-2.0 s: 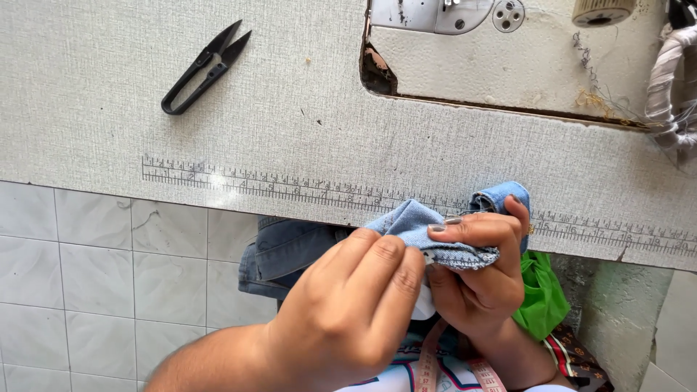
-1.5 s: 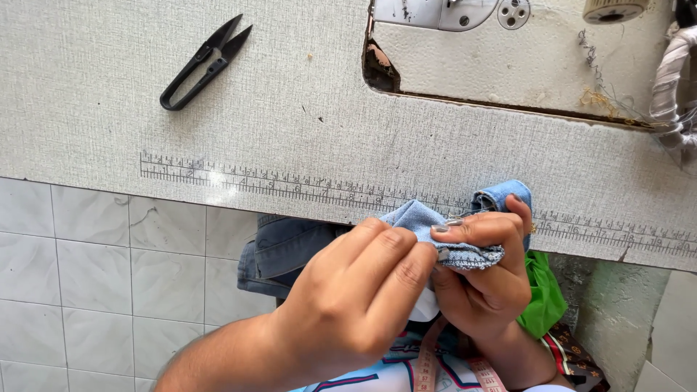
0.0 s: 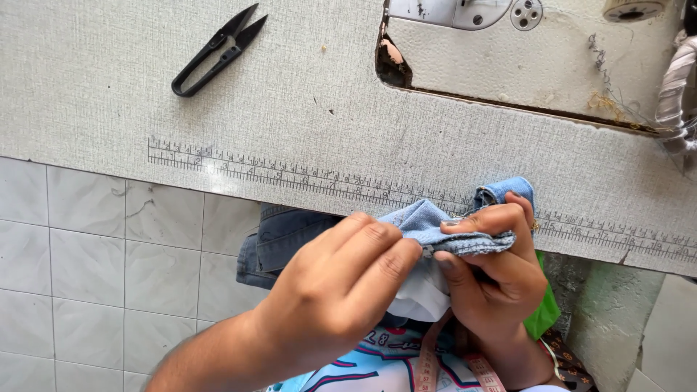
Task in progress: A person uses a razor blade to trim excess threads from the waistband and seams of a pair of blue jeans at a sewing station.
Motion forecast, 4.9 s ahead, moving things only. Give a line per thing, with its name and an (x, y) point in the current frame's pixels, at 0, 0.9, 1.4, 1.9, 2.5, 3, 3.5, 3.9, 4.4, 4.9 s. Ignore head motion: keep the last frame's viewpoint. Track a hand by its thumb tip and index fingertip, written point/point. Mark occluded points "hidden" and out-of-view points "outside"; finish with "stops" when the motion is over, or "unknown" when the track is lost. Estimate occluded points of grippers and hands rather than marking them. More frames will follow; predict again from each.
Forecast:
blue denim jeans: (415, 220) (419, 218) (414, 216) (412, 217) (396, 245) (448, 288) (476, 283) (454, 299) (417, 269) (412, 261)
double-edge razor blade: (426, 252) hidden hidden (434, 250) (360, 147) (344, 144) (344, 144) (344, 144) (336, 134) (311, 192)
left hand: (402, 260)/(411, 242) (409, 243)/(418, 234) (412, 258)/(421, 236) (413, 253)/(419, 241) (355, 151)/(356, 121) (439, 281)/(425, 274) (486, 314)/(465, 308) (499, 255)/(469, 272) (376, 187)/(374, 143) (331, 214)/(336, 214)
right hand: (440, 251)/(443, 257) (445, 254)/(446, 251) (444, 252)/(444, 254) (440, 249)/(440, 252) (453, 263)/(460, 278) (492, 324)/(483, 303) (487, 325)/(470, 309) (497, 329)/(495, 309) (476, 308)/(487, 292) (478, 303)/(487, 284)

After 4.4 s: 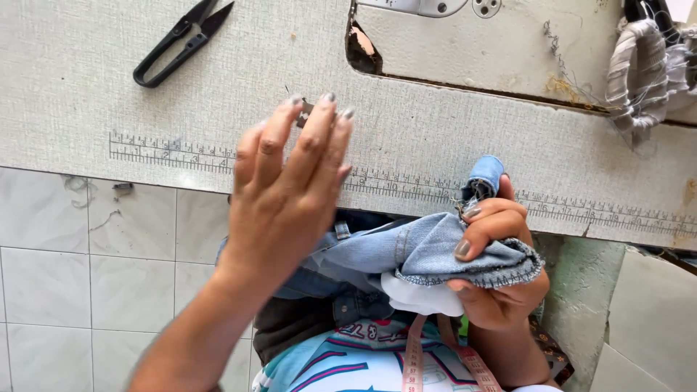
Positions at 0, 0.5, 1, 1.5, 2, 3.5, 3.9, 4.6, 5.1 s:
blue denim jeans: (397, 248) (393, 241) (400, 233) (405, 231) (407, 227) (400, 231) stops
double-edge razor blade: (309, 114) (287, 175) hidden hidden hidden (435, 274) (442, 267) hidden hidden
left hand: (353, 169)/(349, 124) (309, 198)/(315, 199) (432, 281)/(444, 260) (442, 283)/(428, 268) (417, 291)/(440, 264) (422, 276)/(425, 265) (434, 276)/(430, 258) (414, 268)/(394, 293) (415, 269)/(400, 286)
right hand: (457, 279)/(466, 265) (458, 275)/(466, 257) (449, 274)/(458, 263) (445, 278)/(457, 261) (451, 275)/(457, 260) (449, 270)/(455, 267) (445, 269)/(454, 271) (432, 276)/(444, 273) (436, 277)/(445, 273)

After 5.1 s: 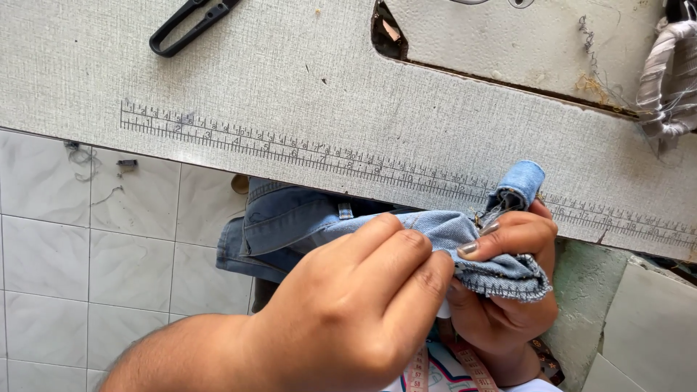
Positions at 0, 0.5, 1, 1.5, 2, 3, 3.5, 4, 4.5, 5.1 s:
blue denim jeans: (414, 224) (411, 227) (435, 229) (469, 206) (485, 213) (442, 257) (437, 206) (414, 215) stops
left hand: (438, 264)/(417, 281) (428, 277)/(408, 286) (443, 239)/(432, 225) (475, 216)/(448, 210) (495, 242)/(464, 231) (470, 217)/(471, 231) (437, 247)/(461, 222) (420, 268)/(438, 260) (425, 273)/(434, 257) (422, 277)/(434, 256)
right hand: (450, 275)/(458, 272) (450, 275)/(461, 276) (474, 271)/(473, 267) (484, 245)/(462, 236) (468, 269)/(452, 239) (467, 277)/(479, 261) (470, 264)/(470, 265) (460, 260)/(460, 252) stops

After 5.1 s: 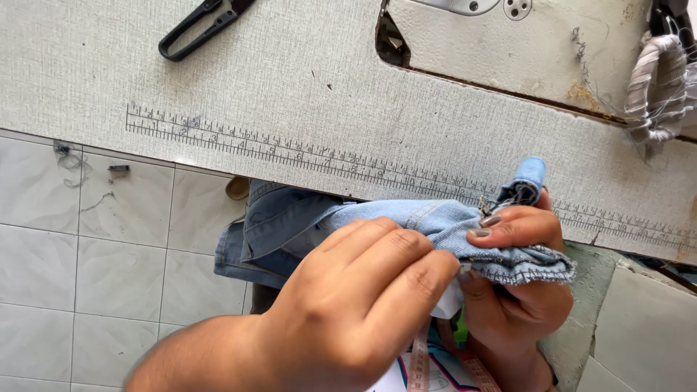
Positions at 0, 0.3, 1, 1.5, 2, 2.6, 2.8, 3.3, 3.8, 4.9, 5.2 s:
blue denim jeans: (416, 217) (419, 213) (408, 218) (410, 246) (481, 311) (436, 242) (419, 240) (466, 260) (479, 235) (396, 239) (395, 234)
double-edge razor blade: (464, 265) (464, 256) (453, 256) (269, 64) (269, 64) (269, 64) (269, 64) (269, 64) (269, 64) (285, 94) (262, 154)
left hand: (438, 271)/(445, 252) (438, 265)/(450, 253) (447, 266)/(436, 259) (380, 188)/(369, 152) outside (438, 290)/(445, 295) (434, 306)/(433, 316) (475, 322)/(442, 326) (491, 271)/(460, 272) (288, 140)/(284, 108) (318, 209)/(249, 139)
right hand: (467, 259)/(464, 253) (465, 259)/(465, 246) (461, 260)/(462, 256) (489, 276)/(496, 287) outside (508, 355)/(474, 328) (476, 272)/(444, 293) (460, 327)/(457, 326) (492, 280)/(494, 311) (449, 240)/(459, 260) (451, 235)/(454, 253)

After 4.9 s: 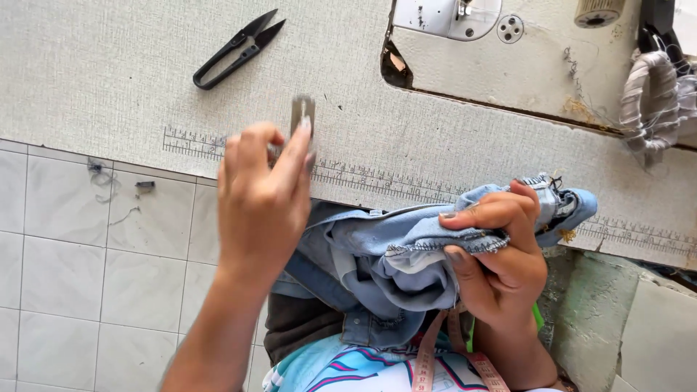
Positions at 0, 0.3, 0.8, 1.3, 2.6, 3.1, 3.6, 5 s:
blue denim jeans: (403, 245) (402, 241) (403, 239) (421, 215) (423, 214) (421, 213) stops
double-edge razor blade: (303, 117) (282, 169) (301, 187) (446, 235) (443, 225) (444, 230) stops
left hand: (305, 157)/(302, 129) (332, 219)/(270, 156) (300, 200)/(294, 177) (426, 239)/(439, 232) (429, 234)/(423, 238) (431, 230)/(433, 231) (441, 240)/(428, 246) (435, 240)/(420, 249)
right hand: (452, 245)/(462, 264) (453, 241)/(458, 258) (451, 240)/(457, 258) (454, 247)/(443, 250) (451, 251)/(443, 253) (453, 248)/(449, 262) (455, 242)/(451, 261) (455, 249)/(450, 255)

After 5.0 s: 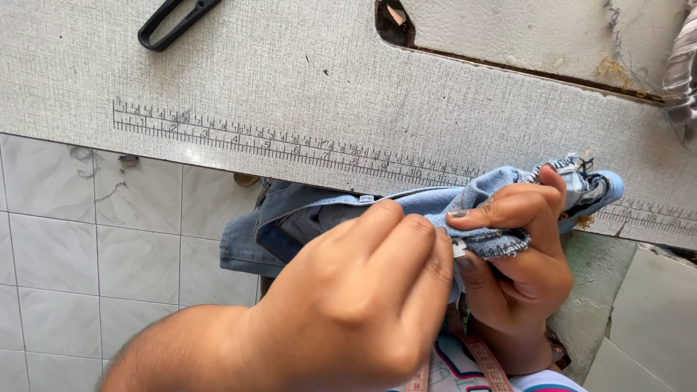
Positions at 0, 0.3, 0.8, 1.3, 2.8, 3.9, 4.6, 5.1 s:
blue denim jeans: (419, 205) (424, 206) (425, 204) (420, 209) (412, 234) (463, 265) (415, 240) (416, 232)
double-edge razor blade: (457, 247) (449, 254) (453, 245) (448, 258) hidden (302, 86) (313, 99) (307, 149)
left hand: (443, 251)/(423, 255) (433, 252)/(405, 273) (432, 247)/(413, 262) (433, 256)/(411, 279) (334, 118)/(337, 91) (515, 291)/(467, 286) (339, 152)/(314, 97) (293, 190)/(304, 161)
right hand: (464, 249)/(456, 252) (470, 252)/(462, 253) (472, 251)/(465, 256) (472, 254)/(463, 257) (489, 270)/(484, 277) (497, 318)/(490, 284) (482, 272)/(473, 258) (477, 272)/(474, 267)

